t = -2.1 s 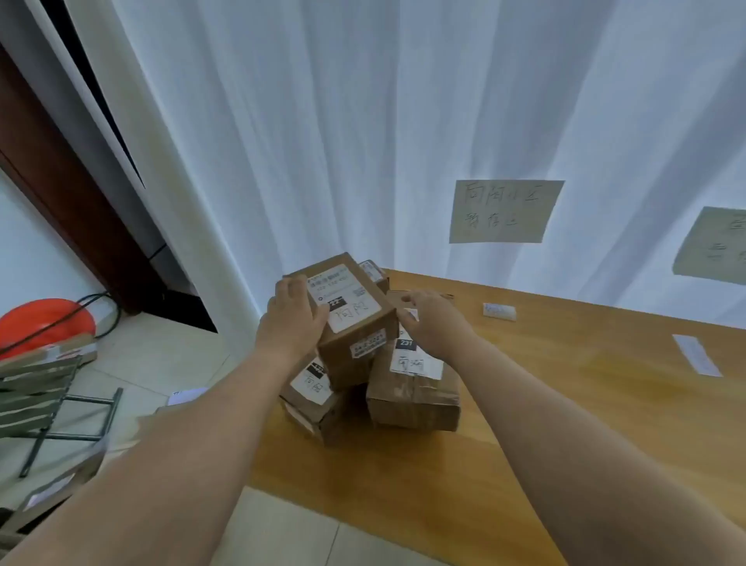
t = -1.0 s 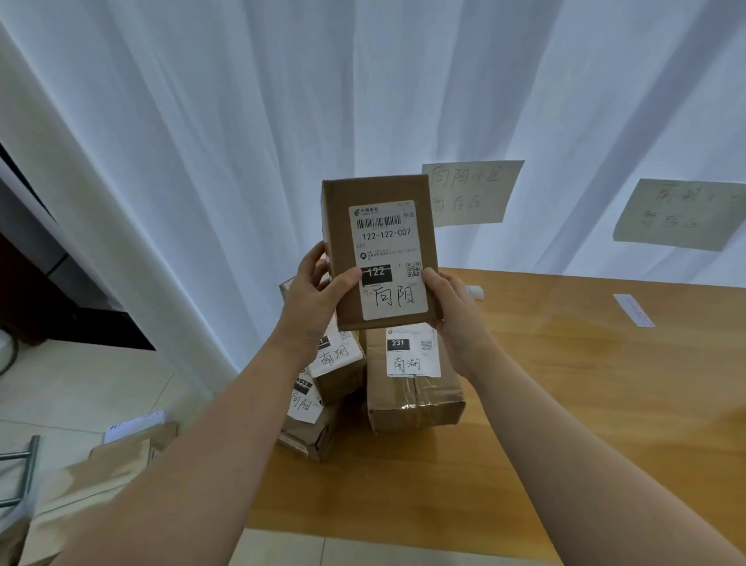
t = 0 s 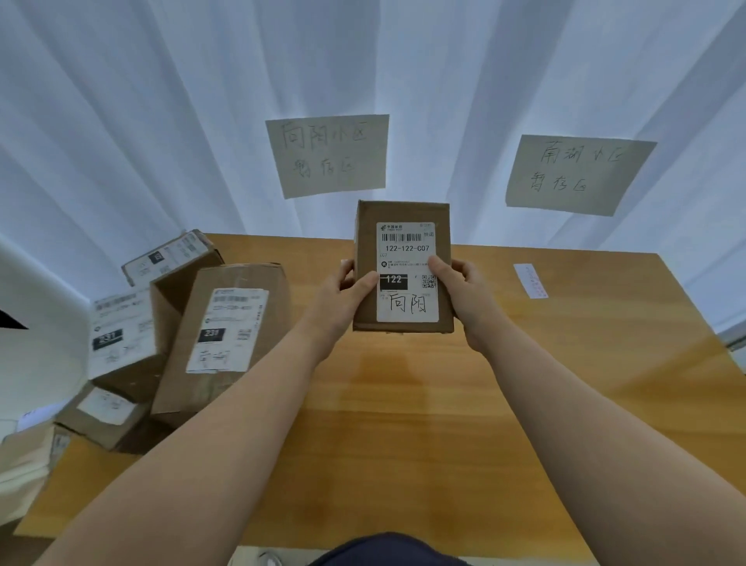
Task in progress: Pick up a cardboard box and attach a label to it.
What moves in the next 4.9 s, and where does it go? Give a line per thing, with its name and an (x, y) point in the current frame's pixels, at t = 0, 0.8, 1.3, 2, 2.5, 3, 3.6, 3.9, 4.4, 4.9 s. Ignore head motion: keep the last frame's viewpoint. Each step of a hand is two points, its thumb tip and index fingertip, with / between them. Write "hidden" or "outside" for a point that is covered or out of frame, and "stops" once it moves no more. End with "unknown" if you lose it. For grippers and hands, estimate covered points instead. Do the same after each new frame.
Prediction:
small cardboard box labeled 122: (403, 266) (409, 339) (409, 346) stops
sheet of blue circle stickers: (356, 265) (356, 265) (356, 265) (362, 270) (395, 255) (439, 291) (450, 305) (450, 302) (433, 294) (433, 300)
left hand: (375, 271)/(372, 258) (387, 335)/(374, 326) (352, 265)/(336, 264) (356, 275)/(349, 272) (401, 261)/(394, 257) (443, 295)/(424, 283) (460, 303)/(458, 303) (462, 304)/(459, 304) (444, 295)/(442, 297) (441, 300)/(444, 301)
right hand: (428, 257)/(438, 262) (428, 325)/(441, 319) (415, 259)/(416, 256) (405, 262)/(404, 262) (405, 241)/(408, 253) (449, 284)/(452, 288) (458, 290)/(457, 286) (455, 283)/(460, 277) (448, 291)/(445, 286) (444, 294)/(440, 290)

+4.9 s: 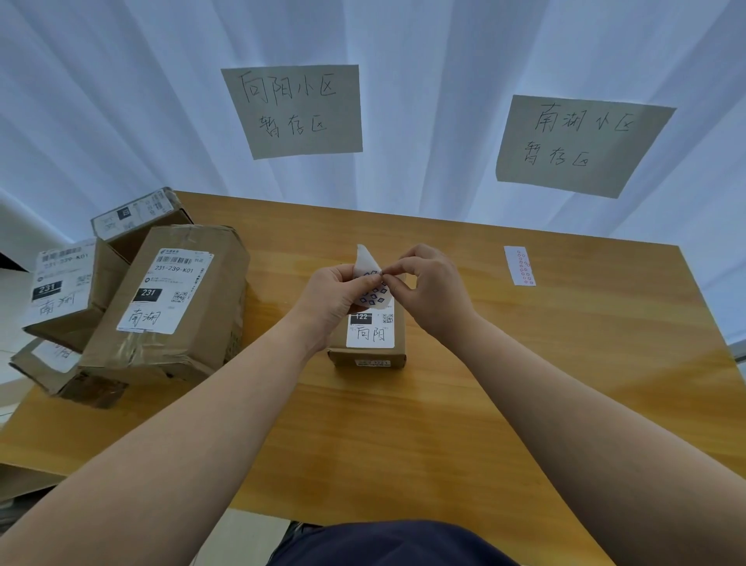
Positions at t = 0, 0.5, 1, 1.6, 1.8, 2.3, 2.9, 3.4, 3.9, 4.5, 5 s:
sheet of blue circle stickers: (371, 278) (367, 279) (327, 242) (321, 272) (316, 282) (315, 298) stops
left hand: (381, 279)/(385, 280) (376, 277)/(381, 280) (327, 239)/(327, 236) (321, 268)/(314, 263) (313, 277)/(301, 278) (316, 278)/(297, 272) (358, 319)/(331, 293) (359, 319)/(330, 297) (359, 320)/(330, 297) (358, 319)/(329, 297) (357, 318)/(335, 298)
right hand: (385, 272)/(384, 268) (381, 271)/(380, 274) (377, 236)/(374, 240) (364, 238)/(363, 241) (364, 241)/(362, 243) (383, 271)/(382, 274) (385, 310)/(387, 312) (382, 307)/(386, 316) (389, 324)/(390, 323) (385, 316)/(385, 307) (377, 315)/(405, 296)

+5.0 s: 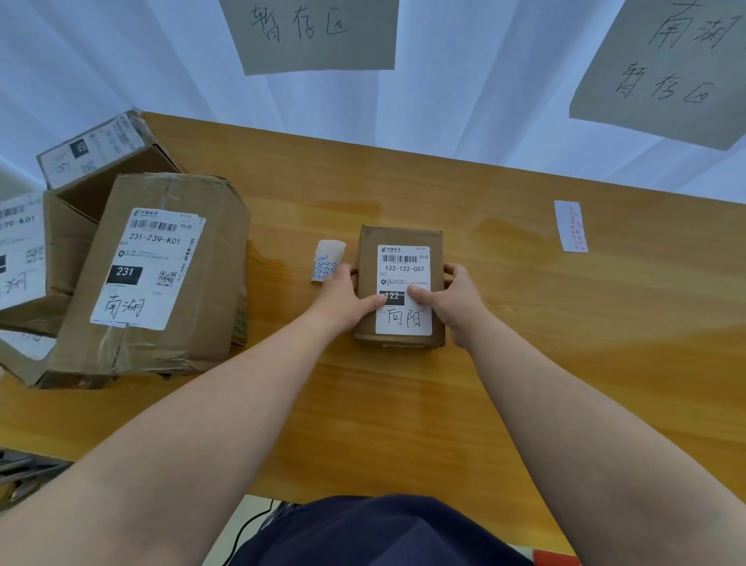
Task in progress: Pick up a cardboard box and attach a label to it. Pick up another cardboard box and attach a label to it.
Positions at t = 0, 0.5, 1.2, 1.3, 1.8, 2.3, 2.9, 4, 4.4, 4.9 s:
small cardboard box labeled 122: (401, 287) (398, 289) (376, 205) (360, 187) (343, 155) (325, 166) (337, 178) stops
large taped cardboard box labeled 231: (149, 274) (149, 274) (149, 274) (149, 274) (149, 274) (149, 274) (149, 274) (166, 250) (148, 210) (169, 178)
left hand: (385, 295)/(356, 267) (382, 297)/(359, 272) (329, 205)/(325, 203) (312, 181)/(310, 182) (284, 130)/(282, 119) (279, 138)/(281, 127) (265, 175)/(260, 149) (102, 297)/(95, 252) (109, 295)/(115, 225) (131, 258)/(123, 197)
right hand: (408, 291)/(439, 266) (409, 292)/(434, 263) (389, 241)/(422, 195) (379, 214)/(410, 179) (360, 159)/(381, 169) (351, 184)/(377, 177) (360, 199)/(373, 190) (174, 298)/(247, 261) (146, 293)/(242, 234) (182, 255)/(258, 213)

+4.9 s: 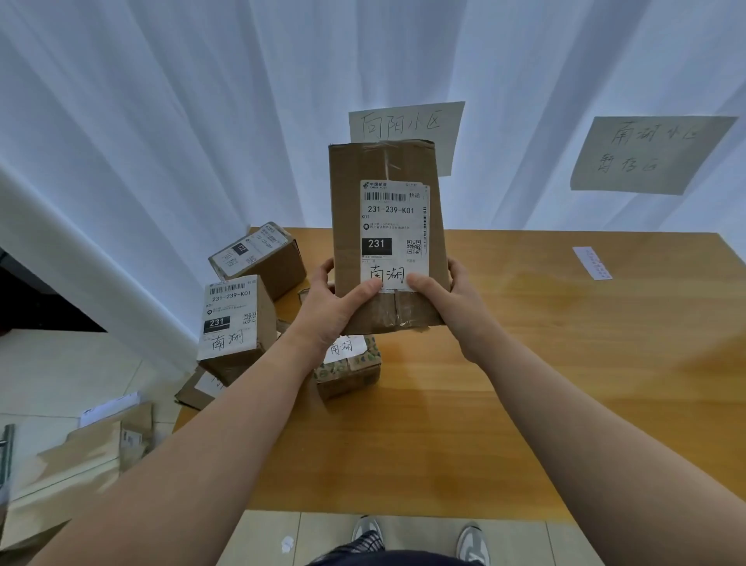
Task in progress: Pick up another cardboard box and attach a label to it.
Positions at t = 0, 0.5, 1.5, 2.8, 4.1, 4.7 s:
large taped cardboard box labeled 231: (388, 236) (420, 235) (641, 306) (590, 341) (589, 348) (589, 348)
sheet of red square stickers: (592, 263) (592, 263) (592, 263) (592, 263) (602, 273) (622, 254)
left hand: (380, 281)/(341, 257) (406, 285)/(368, 253) (622, 318)/(587, 307) (577, 283)/(567, 276) (597, 250)/(589, 249) (611, 259)/(601, 266)
right hand: (407, 277)/(429, 255) (425, 276)/(460, 255) (674, 328)/(650, 325) (646, 293)/(634, 291) (600, 264)/(612, 259) (630, 248)/(632, 248)

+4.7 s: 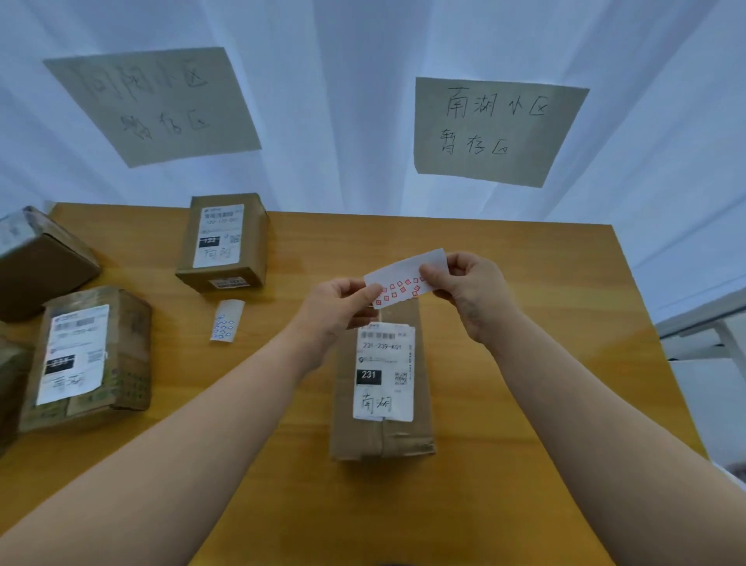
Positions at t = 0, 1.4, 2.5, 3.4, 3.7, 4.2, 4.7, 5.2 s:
sheet of red square stickers: (404, 279) (305, 351) (318, 357) (330, 362) (335, 377) (338, 374) (336, 375) (327, 373)
left hand: (383, 287)/(381, 292) (324, 342)/(327, 337) (325, 331)/(334, 328) (334, 339)/(338, 336) (338, 356)/(344, 354) (342, 353)/(346, 350) (339, 354)/(344, 350) (330, 352)/(334, 348)
right hand: (420, 270)/(427, 268) (341, 328)/(344, 310) (333, 329)/(338, 325) (399, 348)/(399, 357) (399, 365)/(401, 369) (398, 368)/(400, 371) (410, 397)/(405, 396) (396, 387)/(387, 356)

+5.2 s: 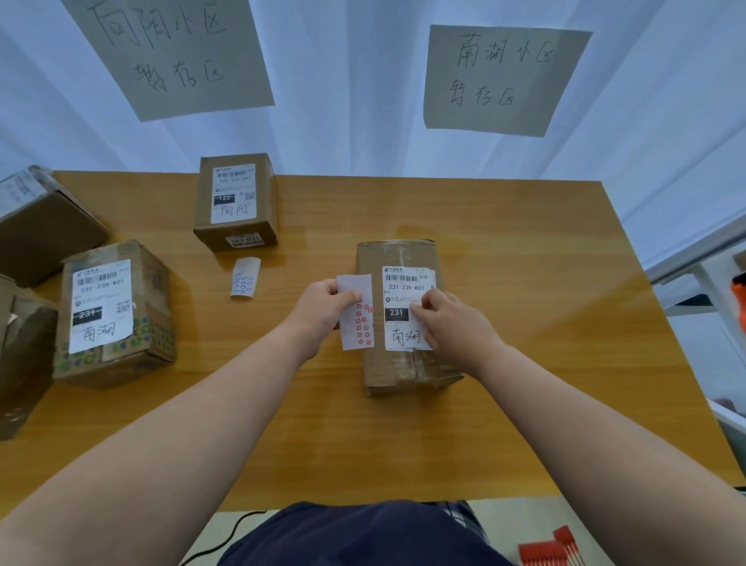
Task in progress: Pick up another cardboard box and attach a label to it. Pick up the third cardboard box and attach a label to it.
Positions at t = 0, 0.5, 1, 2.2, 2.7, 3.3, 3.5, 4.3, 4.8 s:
large taped cardboard box labeled 231: (406, 315) (406, 315) (406, 315) (405, 312) (422, 252) (486, 220) stops
sheet of red square stickers: (356, 312) (361, 313) (384, 306) (486, 364) stops
left hand: (359, 290)/(361, 288) (364, 292)/(367, 289) (388, 286)/(391, 283) (398, 319)/(364, 314) (409, 276)/(390, 258) (482, 230)/(458, 217) (480, 225)/(457, 223) (385, 224)/(368, 213) (175, 280)/(166, 268)
right hand: (420, 322)/(409, 297) (417, 321)/(413, 308) (415, 297)/(414, 289) (478, 324)/(488, 307) (458, 281)/(471, 252) (514, 232)/(529, 221) (512, 228)/(528, 217) (441, 229)/(436, 221) (281, 255)/(281, 250)

